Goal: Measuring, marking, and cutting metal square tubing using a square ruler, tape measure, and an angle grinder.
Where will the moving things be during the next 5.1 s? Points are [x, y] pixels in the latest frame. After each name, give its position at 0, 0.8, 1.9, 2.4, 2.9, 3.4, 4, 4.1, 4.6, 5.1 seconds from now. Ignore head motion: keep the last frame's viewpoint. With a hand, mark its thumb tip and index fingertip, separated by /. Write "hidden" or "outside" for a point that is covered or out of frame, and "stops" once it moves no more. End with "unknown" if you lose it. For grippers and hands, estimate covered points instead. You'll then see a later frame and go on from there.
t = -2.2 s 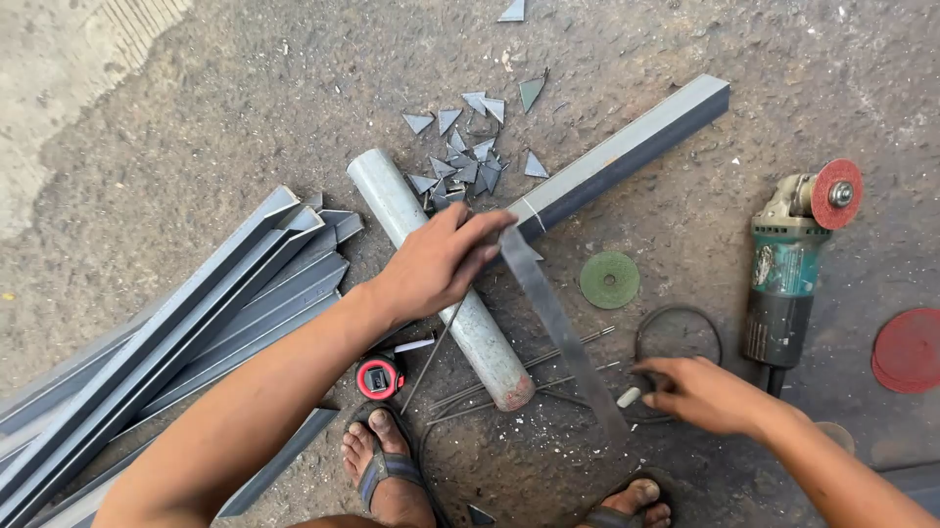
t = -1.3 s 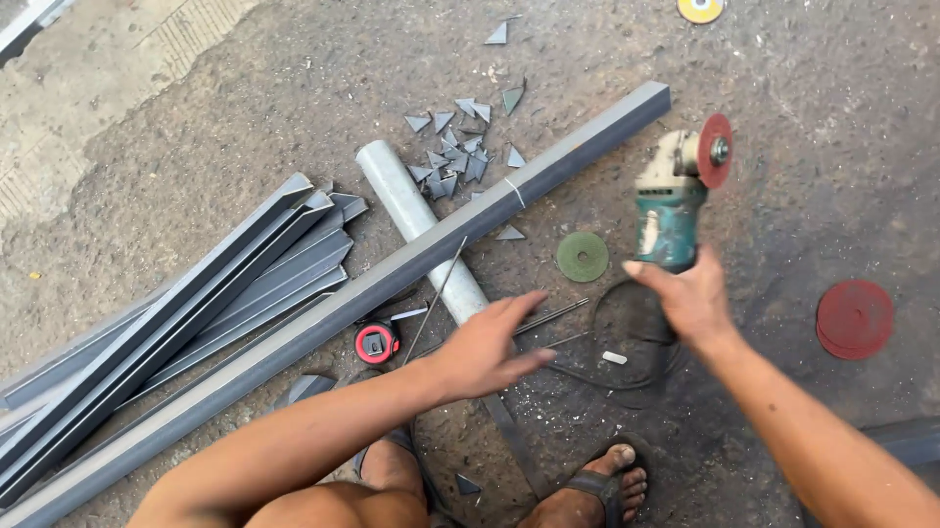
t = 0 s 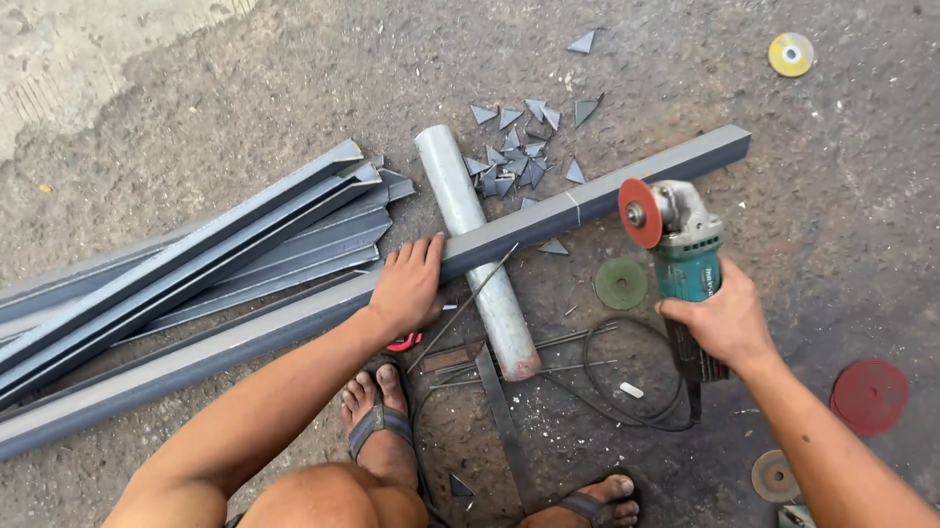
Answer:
teal angle grinder with red disc: [686, 271] [663, 278] [656, 279] [654, 274] [655, 273] [652, 269] [652, 265] [652, 264] [648, 246] [656, 273]
long gray steel angle bar: [385, 282] [422, 265] [422, 269] stops
left hand: [433, 296]/[439, 236] [426, 279]/[435, 249] [429, 284]/[431, 258] [432, 288]/[432, 261] stops
right hand: [662, 309]/[692, 284] [642, 317]/[664, 288] [639, 317]/[658, 288] [632, 314]/[658, 284] [631, 313]/[658, 279] [629, 310]/[657, 281] [626, 307]/[657, 278] [625, 305]/[657, 276] [619, 289]/[655, 257] [627, 311]/[663, 283]

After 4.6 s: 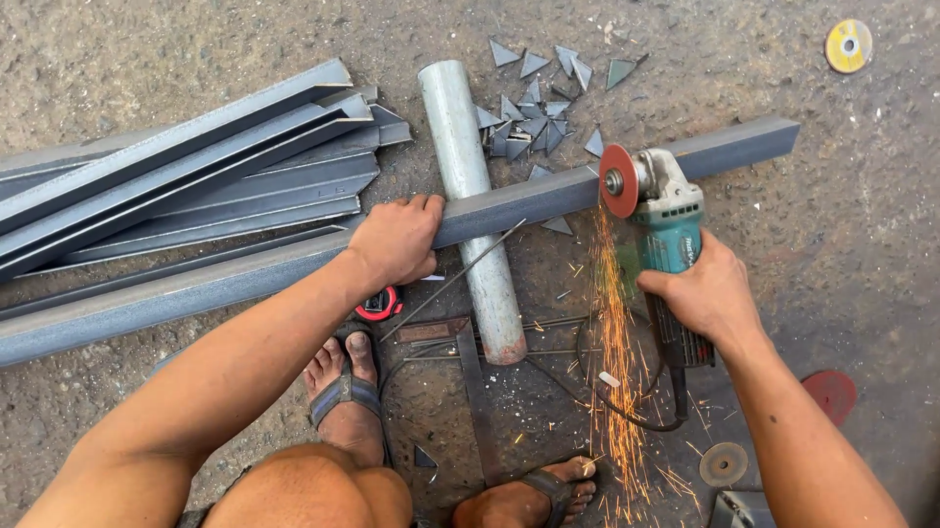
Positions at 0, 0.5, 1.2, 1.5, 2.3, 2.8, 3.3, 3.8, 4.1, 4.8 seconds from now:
teal angle grinder with red disc: [670, 242] [672, 271] [679, 261] [673, 272] [684, 255] [682, 213] [672, 243] [755, 275] [704, 268] [686, 261]
left hand: [425, 257]/[429, 216] [423, 256]/[428, 218] [425, 252]/[436, 204] [423, 253]/[434, 204] [419, 240]/[428, 213] [416, 235]/[427, 215] [400, 240]/[409, 207] [423, 242]/[422, 211] [439, 249]/[427, 211] [434, 248]/[429, 213]
right hand: [632, 284]/[673, 254] [637, 309]/[675, 282] [645, 295]/[684, 260] [640, 309]/[678, 276] [663, 294]/[682, 274] [659, 257]/[683, 239] [644, 279]/[685, 253] [712, 314]/[760, 292] [668, 306]/[707, 291] [652, 304]/[688, 278]

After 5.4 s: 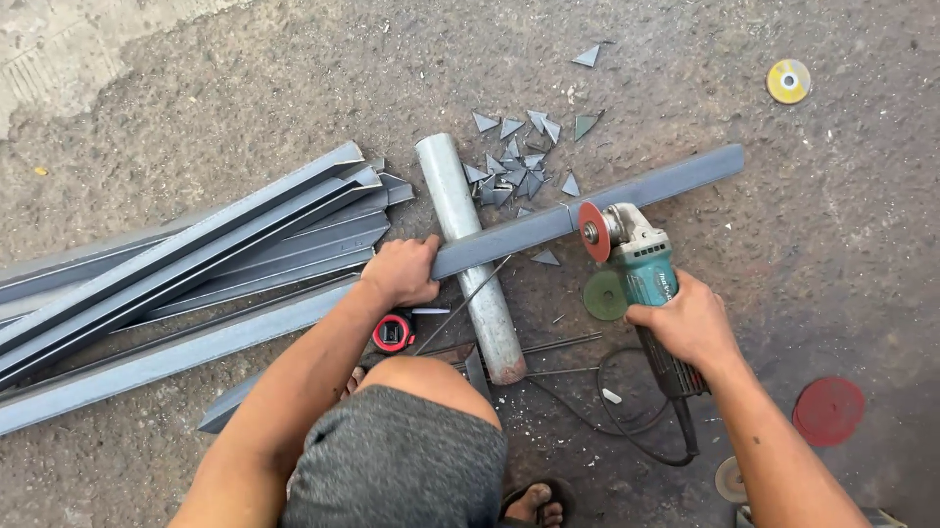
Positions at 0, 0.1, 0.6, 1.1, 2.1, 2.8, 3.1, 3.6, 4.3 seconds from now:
teal angle grinder with red disc: [649, 282] [651, 281] [644, 278] [641, 271] [634, 250] [636, 273] [636, 269] [635, 250] [638, 252]
left hand: [432, 283]/[430, 259] [435, 282]/[431, 256] [431, 281]/[430, 257] [429, 281]/[432, 254] [430, 284]/[432, 252] [433, 285]/[433, 252] [429, 274]/[436, 240] [428, 282]/[436, 250] [425, 277]/[430, 252]
right hand: [622, 316]/[654, 293] [621, 316]/[654, 292] [616, 313]/[648, 291] [612, 307]/[650, 279] [606, 289]/[642, 262] [609, 311]/[643, 286] [605, 303]/[642, 280] [602, 286]/[643, 257] [608, 287]/[644, 264]

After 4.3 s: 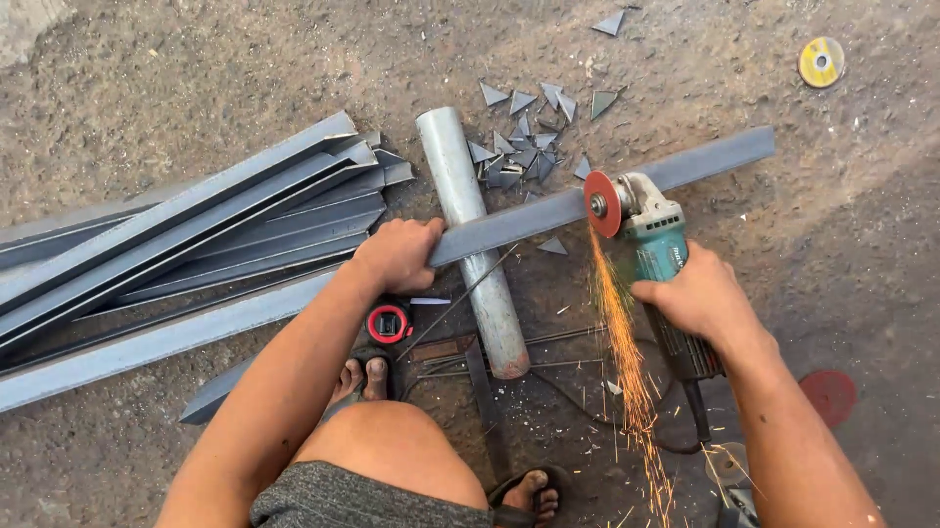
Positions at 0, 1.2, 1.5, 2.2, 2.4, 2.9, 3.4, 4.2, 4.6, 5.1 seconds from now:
teal angle grinder with red disc: [661, 254] [662, 265] [663, 273] [663, 261] [661, 255] [659, 254] [659, 253] [658, 249] [658, 254] [658, 242]
right hand: [628, 292]/[663, 265] [635, 304]/[668, 275] [635, 312]/[672, 277] [635, 305]/[671, 270] [633, 297]/[669, 266] [630, 295]/[670, 266] [628, 296]/[665, 266] [624, 297]/[665, 270] [625, 298]/[667, 266] [624, 284]/[663, 256]

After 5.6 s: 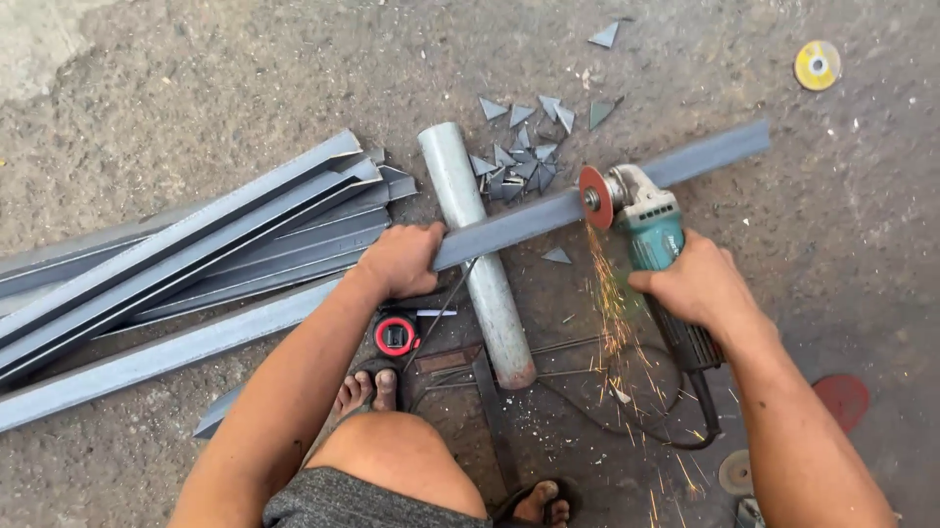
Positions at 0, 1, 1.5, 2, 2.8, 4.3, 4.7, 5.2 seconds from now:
teal angle grinder with red disc: [655, 243] [657, 250] [655, 241] [694, 265] [679, 289] [665, 284] [665, 277] [666, 272]
long gray steel angle bar: [411, 258] [415, 261] [416, 263] [416, 256] [418, 273] stops
left hand: [434, 277]/[434, 249] [435, 277]/[433, 248] [435, 278]/[437, 248] [459, 283]/[444, 234] [439, 289]/[426, 270] stops
right hand: [622, 285]/[664, 252] [629, 292]/[670, 264] [623, 283]/[664, 253] [677, 304]/[706, 296] [664, 327]/[695, 318] [633, 325]/[670, 296] [629, 318]/[668, 289] [627, 313]/[669, 284]

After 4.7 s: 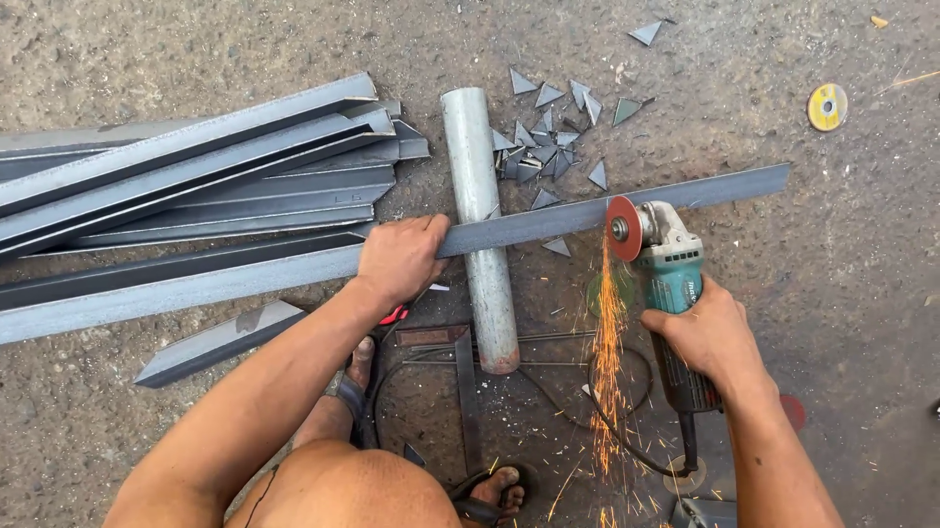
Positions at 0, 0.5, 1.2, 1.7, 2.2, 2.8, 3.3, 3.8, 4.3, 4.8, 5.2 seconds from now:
right hand: [634, 320]/[672, 297] [633, 314]/[673, 292] [633, 305]/[675, 285] [635, 306]/[677, 284] [653, 316]/[677, 301] [653, 308]/[675, 297] [652, 310]/[675, 296] [649, 308]/[672, 297] [648, 309]/[672, 297] [652, 315]/[674, 301] [652, 302]/[679, 291]

